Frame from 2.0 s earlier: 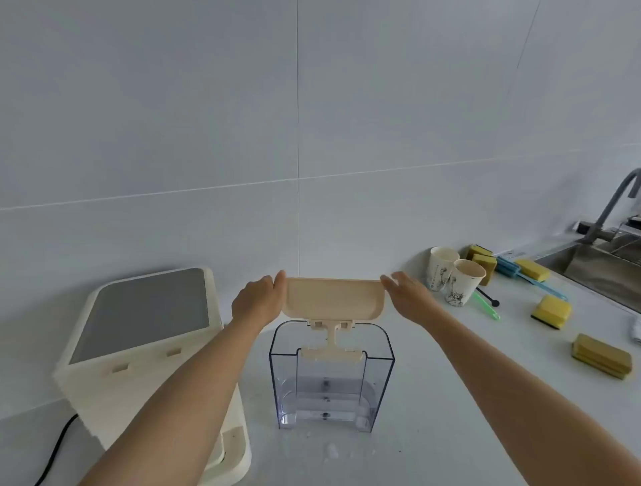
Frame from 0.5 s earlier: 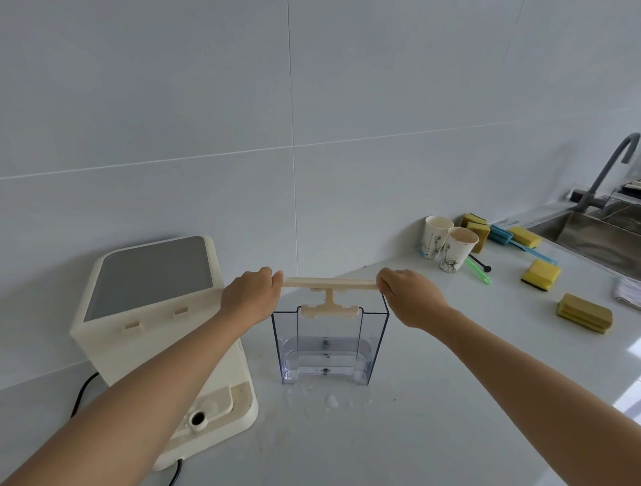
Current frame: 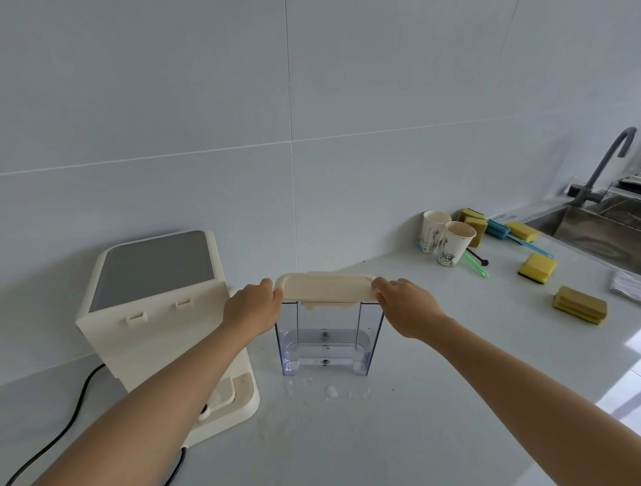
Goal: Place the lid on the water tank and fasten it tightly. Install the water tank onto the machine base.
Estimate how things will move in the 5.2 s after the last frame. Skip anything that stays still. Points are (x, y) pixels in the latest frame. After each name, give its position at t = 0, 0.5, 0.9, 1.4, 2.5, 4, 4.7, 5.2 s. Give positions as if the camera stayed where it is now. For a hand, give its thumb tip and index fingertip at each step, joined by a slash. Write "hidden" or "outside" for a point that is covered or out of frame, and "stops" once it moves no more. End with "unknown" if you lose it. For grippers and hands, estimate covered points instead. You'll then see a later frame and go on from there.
cream plastic tank lid: (327, 288) (328, 288) (328, 288) (321, 289) (325, 302) (326, 297) stops
clear plastic water tank: (327, 336) (327, 336) (327, 336) (328, 337) (328, 360) (320, 358) (324, 343) (323, 345)
left hand: (272, 282)/(263, 301) (275, 281)/(266, 298) (290, 290)/(273, 309) (303, 291)/(287, 309) (310, 269)/(314, 275) (331, 333)/(299, 282) (292, 318)/(281, 285) (305, 337)/(278, 295)
right hand: (377, 287)/(377, 284) (374, 281)/(376, 268) (347, 271)/(362, 263) (343, 278)/(360, 288) (325, 314)/(352, 327) (315, 270)/(324, 265) (345, 281)/(357, 273) (349, 316)/(367, 268)

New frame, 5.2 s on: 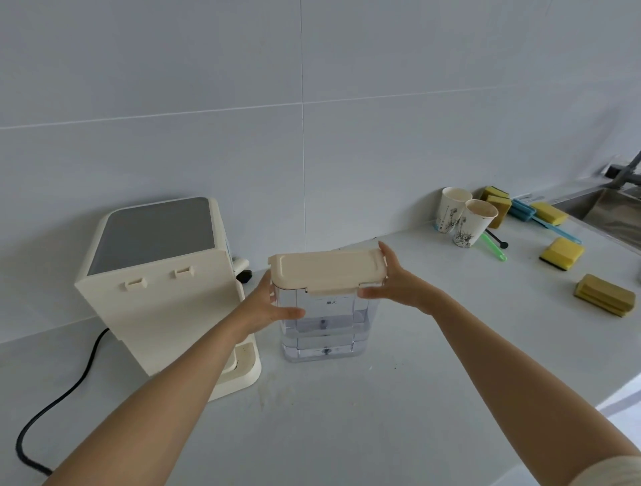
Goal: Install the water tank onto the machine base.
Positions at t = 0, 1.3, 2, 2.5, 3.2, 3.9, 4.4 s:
cream plastic tank lid: (329, 271) (322, 252) (209, 224) (138, 236) (150, 249) (160, 265) (165, 277)
clear plastic water tank: (327, 320) (321, 307) (219, 299) (158, 314) (163, 321) (172, 334) (177, 341)
left hand: (307, 312)/(282, 268) (301, 304)/(281, 272) (182, 309)/(170, 261) (116, 326)/(112, 280) (125, 331)/(118, 285) (133, 344)/(123, 293) (142, 350)/(128, 303)
right hand: (354, 294)/(376, 244) (348, 304)/(353, 261) (255, 290)/(255, 237) (196, 298)/(179, 254) (199, 311)/(192, 262) (200, 322)/(199, 271) (201, 329)/(203, 277)

